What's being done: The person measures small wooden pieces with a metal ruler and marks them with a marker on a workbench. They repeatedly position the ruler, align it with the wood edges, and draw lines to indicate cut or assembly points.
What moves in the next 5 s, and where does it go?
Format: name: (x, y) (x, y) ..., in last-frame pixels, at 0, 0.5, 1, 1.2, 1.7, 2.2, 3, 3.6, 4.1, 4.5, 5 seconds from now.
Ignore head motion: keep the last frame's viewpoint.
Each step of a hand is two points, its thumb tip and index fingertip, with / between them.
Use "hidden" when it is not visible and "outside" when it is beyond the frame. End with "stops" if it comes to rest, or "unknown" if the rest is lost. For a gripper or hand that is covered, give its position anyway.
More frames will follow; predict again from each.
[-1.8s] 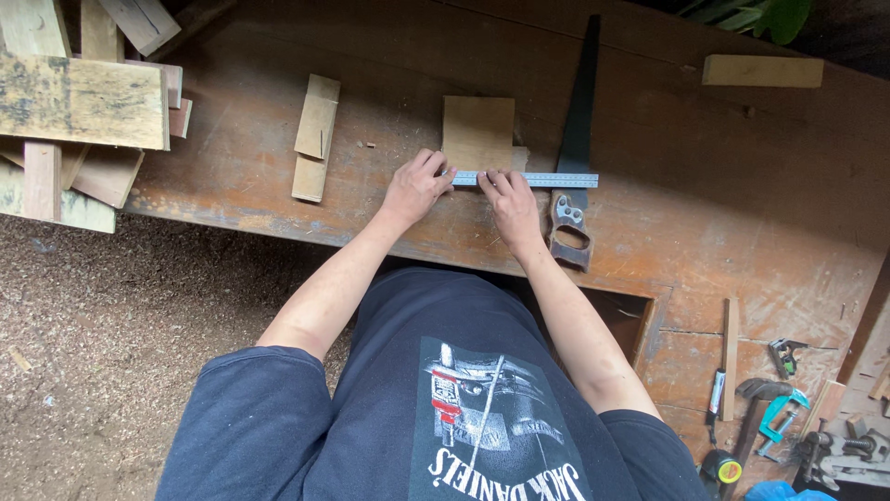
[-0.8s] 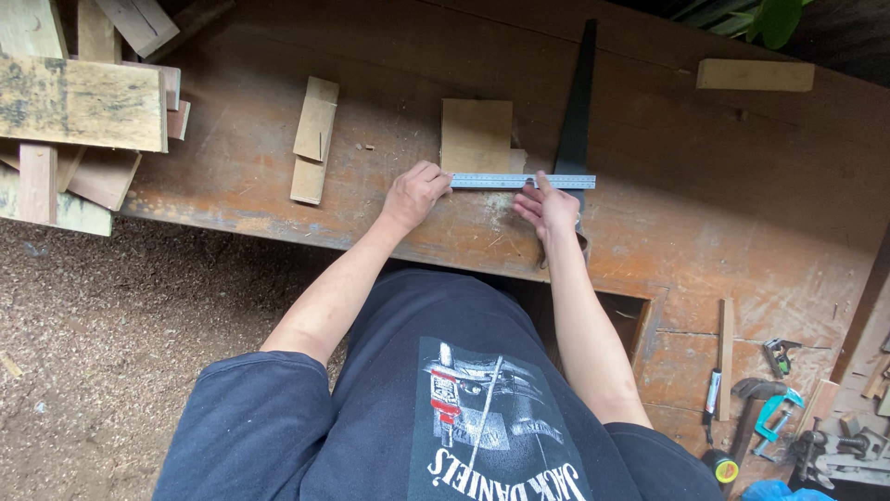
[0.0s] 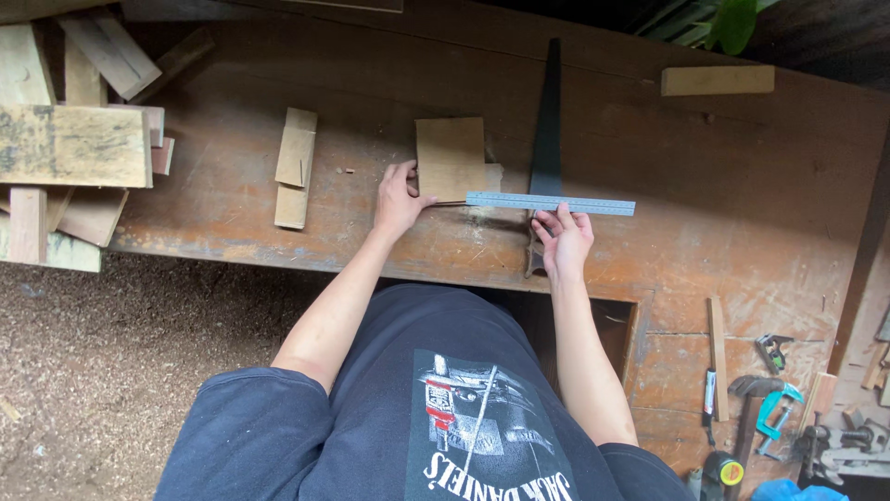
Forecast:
steel ruler: (551, 203) (528, 185) (509, 182) (505, 183) (494, 172) stops
square wooden board: (452, 160) (463, 198) (463, 201) (465, 197) (456, 196) stops
left hand: (433, 199)/(415, 163) (424, 182)/(441, 159) (435, 189)/(433, 146) (433, 182)/(430, 154) (421, 171)/(420, 152) stops
right hand: (566, 204)/(564, 206) (541, 186)/(547, 185) (520, 185)/(528, 188) (518, 185)/(526, 186) (509, 174)/(512, 178) (507, 169)/(511, 176) (507, 167)/(509, 175) (509, 169)/(511, 176) (507, 169)/(509, 177) (492, 173)/(510, 166) (441, 211)/(464, 170)

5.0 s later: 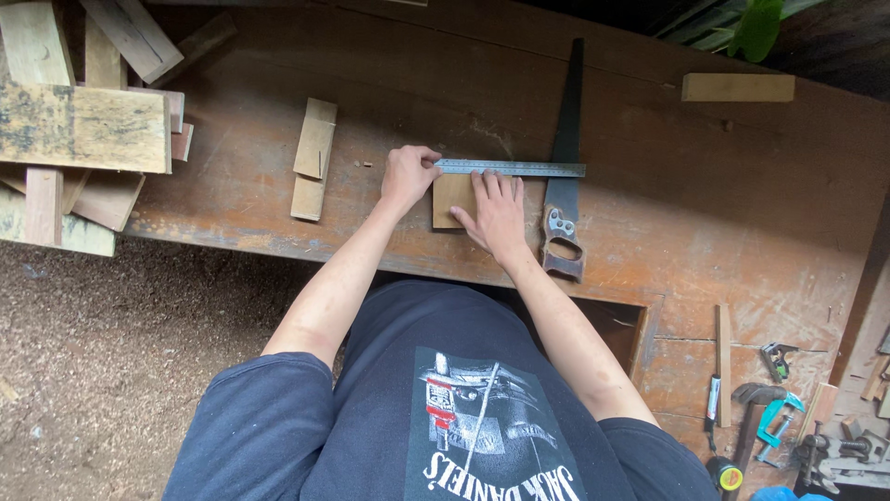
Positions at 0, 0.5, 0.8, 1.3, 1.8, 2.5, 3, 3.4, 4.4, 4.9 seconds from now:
left hand: (439, 168)/(437, 153) (453, 208)/(445, 174) (452, 203)/(446, 171) (448, 204)/(445, 171) (448, 207)/(446, 173) (448, 207)/(446, 174) (433, 178)/(426, 157) (431, 168)/(427, 164) (430, 170)/(426, 171) (431, 167)/(426, 163)
right hand: (453, 211)/(478, 170) (453, 219)/(477, 171) (455, 222)/(474, 169) (471, 232)/(473, 168) stops

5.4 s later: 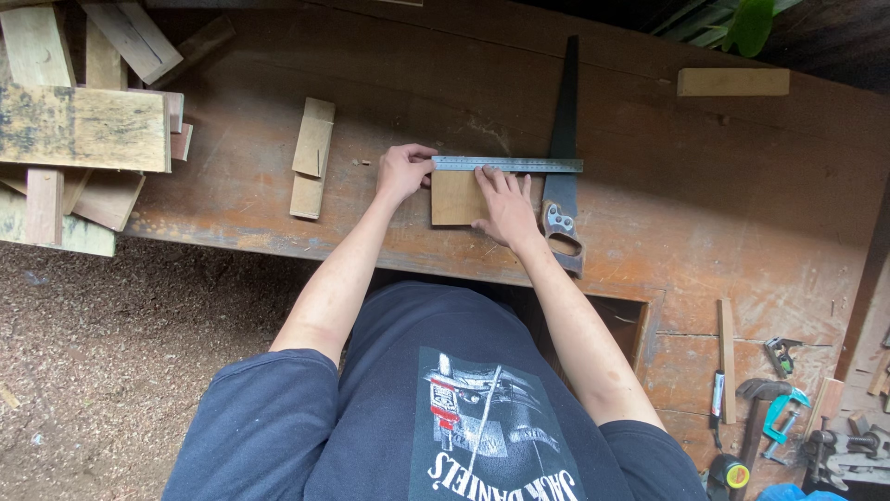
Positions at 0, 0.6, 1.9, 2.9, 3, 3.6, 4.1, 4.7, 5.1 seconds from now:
steel ruler: (508, 164) (507, 164) (514, 166) (495, 147) (492, 140) (583, 138) (594, 187) (582, 181) (570, 206)
square wooden board: (470, 192) (470, 192) (470, 192) (470, 192) (470, 192) (474, 195) (441, 190) (437, 177) (453, 183)
left hand: (431, 164)/(432, 153) (431, 164)/(431, 152) (452, 178)/(453, 153) (437, 155)/(433, 148) (433, 155)/(430, 150) (456, 198)/(426, 191) (418, 189)/(414, 178) (415, 175)/(412, 166) (449, 190)/(411, 143)
right hand: (476, 226)/(480, 166) (485, 223)/(480, 168) (484, 228)/(484, 172) (533, 234)/(564, 204) (531, 223)/(561, 199) (567, 175)/(565, 162) (592, 213)/(608, 197) (580, 207)/(590, 194) (562, 223)/(584, 215)

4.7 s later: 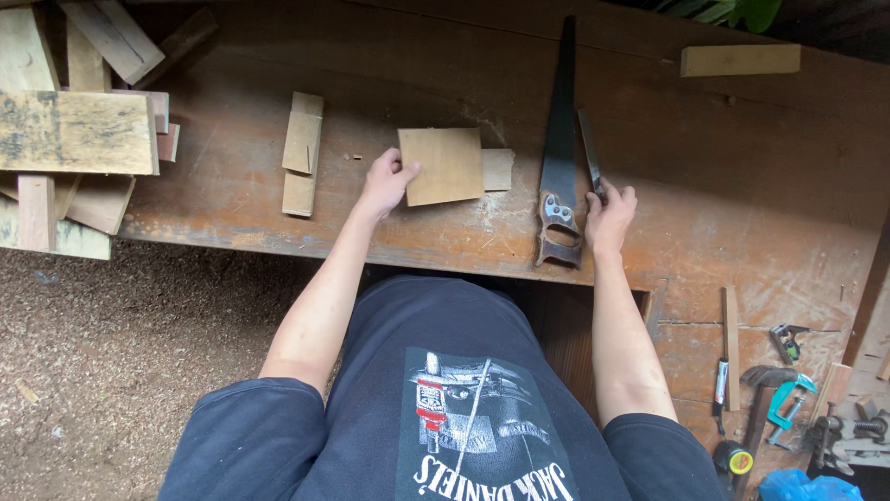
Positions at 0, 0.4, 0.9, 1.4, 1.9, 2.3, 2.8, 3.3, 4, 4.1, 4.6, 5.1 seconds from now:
steel ruler: (594, 167) (608, 202) stops
square wooden board: (441, 166) (456, 172) (471, 189) (471, 189) (471, 199) (470, 198) (488, 184) (484, 183) (476, 177) (481, 174) (480, 187) (481, 198)
white marker pen with black cap: (720, 387) (720, 387) (720, 387) (720, 387) (720, 387) (720, 387) (699, 423) (736, 379) (633, 233) (606, 216) (560, 201) (556, 201)
left hand: (417, 165)/(413, 155) (451, 181)/(411, 132) (465, 219)/(457, 137) (467, 238)/(478, 161) (474, 240)/(485, 163) (463, 237)/(492, 165) (508, 221)/(515, 159) (487, 223)/(497, 149) (489, 224)/(466, 136) (493, 223)/(467, 131) (490, 163)/(469, 159) (487, 159)/(479, 154)
right hand: (591, 195)/(601, 181) (570, 214)/(594, 204) (530, 259)/(568, 224) (527, 258)/(568, 229) (527, 299)/(553, 276) (652, 376)/(665, 369) (696, 428)/(710, 426) (752, 388)/(751, 377) (659, 240)/(656, 230) (625, 221)/(626, 212) (565, 202)/(570, 197) (555, 199)/(558, 195)

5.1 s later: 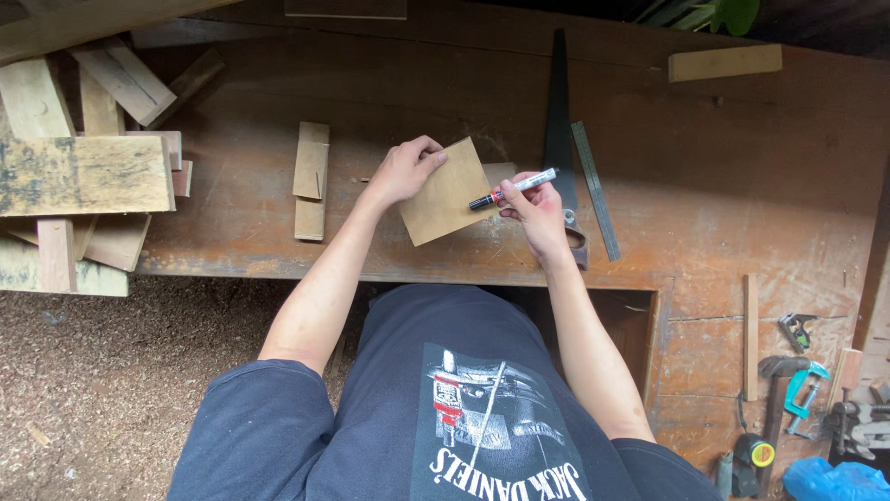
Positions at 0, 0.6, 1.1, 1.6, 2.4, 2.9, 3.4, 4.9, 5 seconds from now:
steel ruler: (595, 191) (595, 191) (595, 191) (595, 191) (595, 191) (595, 191) (594, 182) (516, 184) (513, 183)
square wooden board: (444, 192) (488, 205) (474, 193) (466, 190) (474, 182) stops
white marker pen with black cap: (513, 189) (544, 213) (526, 199) (535, 205) (529, 190) (542, 180) (613, 196) (528, 183) (524, 181)
left hand: (443, 154)/(439, 153) (495, 171)/(497, 162) (469, 213)/(459, 152) (463, 231)/(469, 152) (501, 202)/(501, 193) (510, 196)/(494, 215) (448, 182)/(440, 181) (440, 193)/(434, 193) (441, 192)/(434, 192)
right hand: (508, 185)/(511, 182) (531, 202)/(536, 206) (508, 195)/(516, 196) (531, 192)/(524, 196) (518, 186)/(512, 187) (535, 178)/(528, 182) (596, 206)/(613, 208) (534, 190)/(521, 182) (529, 187)/(522, 175)

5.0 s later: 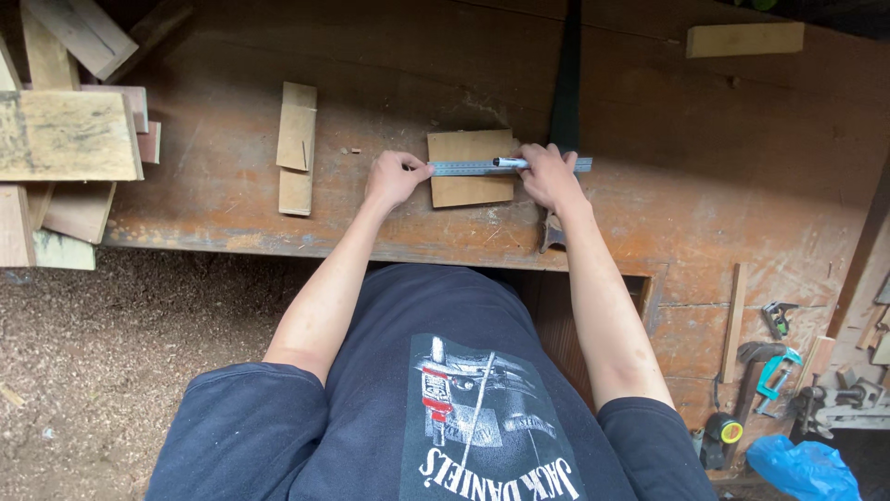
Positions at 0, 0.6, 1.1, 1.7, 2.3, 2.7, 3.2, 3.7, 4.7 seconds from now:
steel ruler: (510, 167) (506, 163) (526, 123) (514, 169) (506, 169) (511, 172) (507, 169) stops
white marker pen with black cap: (520, 163) (523, 152) (561, 140) (525, 179) (522, 173) (532, 178) (527, 174) (531, 166) (505, 153)
left hand: (431, 170)/(423, 170) (431, 175)/(421, 175) (432, 165)/(417, 171) (426, 175)/(419, 170) (427, 174)/(422, 171) (436, 178)/(428, 175) (451, 176)/(426, 178) (450, 169)/(423, 165) (452, 168)/(425, 166)
right hand: (525, 170)/(518, 156) (517, 165)/(518, 150) (543, 147)/(544, 142) (502, 167)/(510, 172) (496, 168)/(507, 180) (503, 174)/(516, 186) (499, 172)/(511, 182) (531, 146)/(512, 168) (481, 156)/(490, 152)

